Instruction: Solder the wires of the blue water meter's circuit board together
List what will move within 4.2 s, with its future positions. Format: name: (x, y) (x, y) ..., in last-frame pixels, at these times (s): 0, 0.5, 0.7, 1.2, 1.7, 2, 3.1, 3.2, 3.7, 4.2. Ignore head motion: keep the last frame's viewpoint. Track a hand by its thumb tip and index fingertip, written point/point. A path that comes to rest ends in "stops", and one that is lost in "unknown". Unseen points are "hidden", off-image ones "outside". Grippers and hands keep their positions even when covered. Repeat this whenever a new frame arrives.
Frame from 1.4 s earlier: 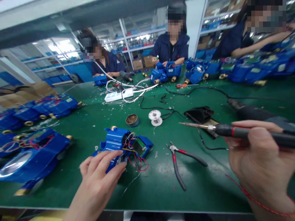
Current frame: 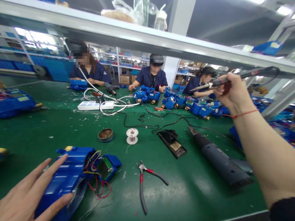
black and red soldering iron: (226, 80) (213, 117) (204, 127) (183, 135) (178, 135) stops
round tin of brown flux: (106, 135) (106, 135) (106, 135) (106, 135) (106, 135) (106, 135) (106, 135) (106, 135) (106, 136) (100, 124)
right hand: (225, 73)/(221, 82) (205, 113)/(204, 118) (197, 126)/(197, 128) (177, 135)/(177, 133) (165, 161)/(169, 155) (111, 201)/(106, 202) (111, 188)/(107, 190) (114, 194)/(106, 194) (115, 192)/(105, 195) (114, 189)/(106, 191)

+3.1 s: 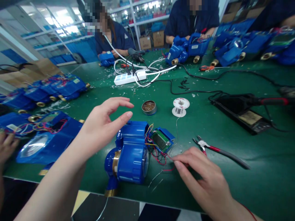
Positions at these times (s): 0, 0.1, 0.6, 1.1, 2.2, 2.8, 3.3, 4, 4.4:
round tin of brown flux: (149, 107) (149, 107) (149, 107) (142, 94) (163, 201) (165, 199) (164, 200) outside (175, 199)
red wires of the meter's circuit board: (164, 160) (164, 159) (163, 158) (165, 159) (163, 173) (161, 173) (162, 173) stops
left hand: (133, 113)/(132, 106) (137, 106)/(136, 101) (147, 118)/(144, 98) (147, 105)/(140, 92) (168, 203)/(148, 188) (168, 201)/(150, 185) (168, 203)/(149, 186) outside/(152, 200) (153, 214)/(143, 185)
right hand: (178, 163)/(174, 165) (182, 169)/(174, 168) (179, 165)/(171, 166) (179, 163)/(172, 164) (178, 189)/(173, 194) (171, 193)/(167, 195) (174, 181)/(171, 189) outside/(178, 195) outside/(174, 172)

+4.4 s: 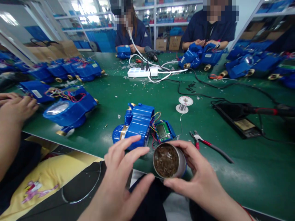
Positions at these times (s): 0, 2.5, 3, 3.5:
round tin of brown flux: (168, 161) (191, 121) (158, 97) (159, 96)
left hand: (150, 168)/(145, 148) (158, 121)/(160, 111) (132, 149)/(140, 139) unknown
right hand: (163, 180)/(170, 147) (184, 129)/(193, 110) (154, 97)/(160, 94) (169, 113)/(167, 111)

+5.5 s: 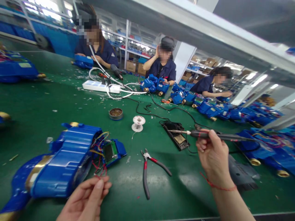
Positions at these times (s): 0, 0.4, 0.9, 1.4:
black and red soldering iron: (206, 134) (175, 134) (154, 156) (163, 159)
short piece of solder wire: hidden hidden (87, 199) (129, 192)
red wires of the meter's circuit board: (100, 169) (97, 176) (91, 181) (91, 181)
left hand: (101, 186)/(94, 183) (99, 191)/(92, 193) outside/(62, 217) (118, 209)/(125, 201)
right hand: (210, 131)/(202, 132) (176, 131)/(174, 130) (149, 159)/(143, 150) (155, 160)/(153, 153)

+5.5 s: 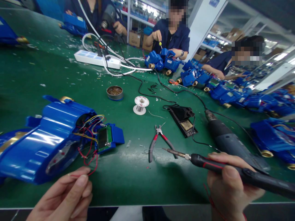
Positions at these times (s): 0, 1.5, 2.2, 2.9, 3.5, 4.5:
black and red soldering iron: (217, 166) (220, 154) (211, 154) (175, 139) (115, 114) (103, 123)
red wires of the meter's circuit board: hidden (92, 159) (92, 160) (90, 159) (85, 158) (89, 155)
right hand: (223, 165)/(215, 160) (226, 145)/(214, 149) (216, 146)/(208, 150) unknown

